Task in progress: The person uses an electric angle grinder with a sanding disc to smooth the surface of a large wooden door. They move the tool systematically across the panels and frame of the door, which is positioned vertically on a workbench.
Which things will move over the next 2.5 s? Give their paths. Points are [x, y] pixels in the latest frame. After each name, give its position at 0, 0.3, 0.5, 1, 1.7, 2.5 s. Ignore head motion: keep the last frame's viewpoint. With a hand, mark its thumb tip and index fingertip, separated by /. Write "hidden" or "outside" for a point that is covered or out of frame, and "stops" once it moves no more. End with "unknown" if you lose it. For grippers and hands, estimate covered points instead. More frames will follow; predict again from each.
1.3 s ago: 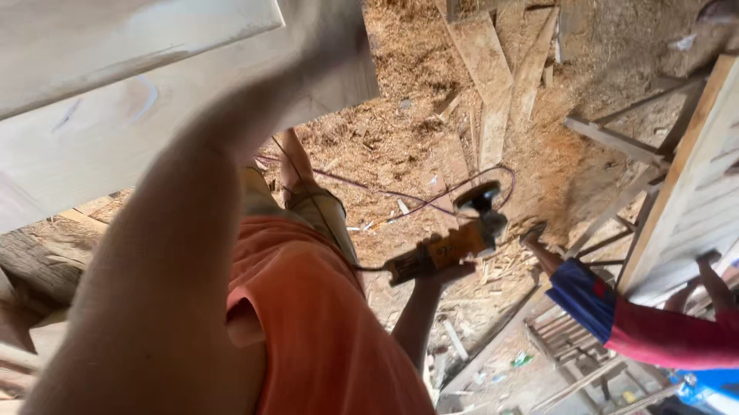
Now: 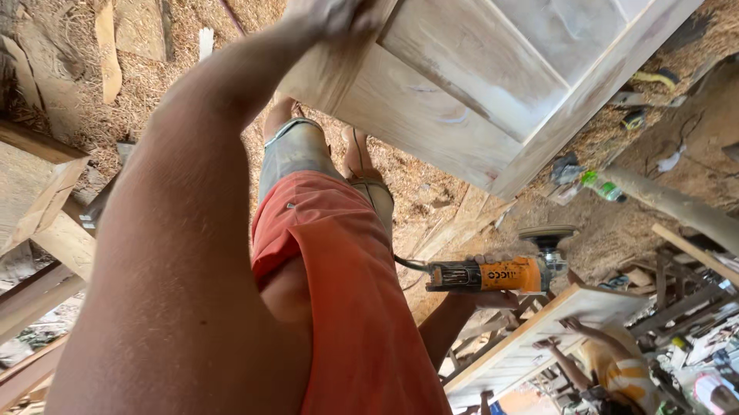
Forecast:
orange angle grinder with sanding disc: [506, 273] [508, 263] [514, 264] [447, 146] [356, 73] [326, 132]
right hand: [524, 297]/[510, 261] [528, 280]/[512, 247] [535, 272]/[521, 239] [465, 161]/[457, 139] [385, 73]/[383, 72] [351, 140]/[355, 131]

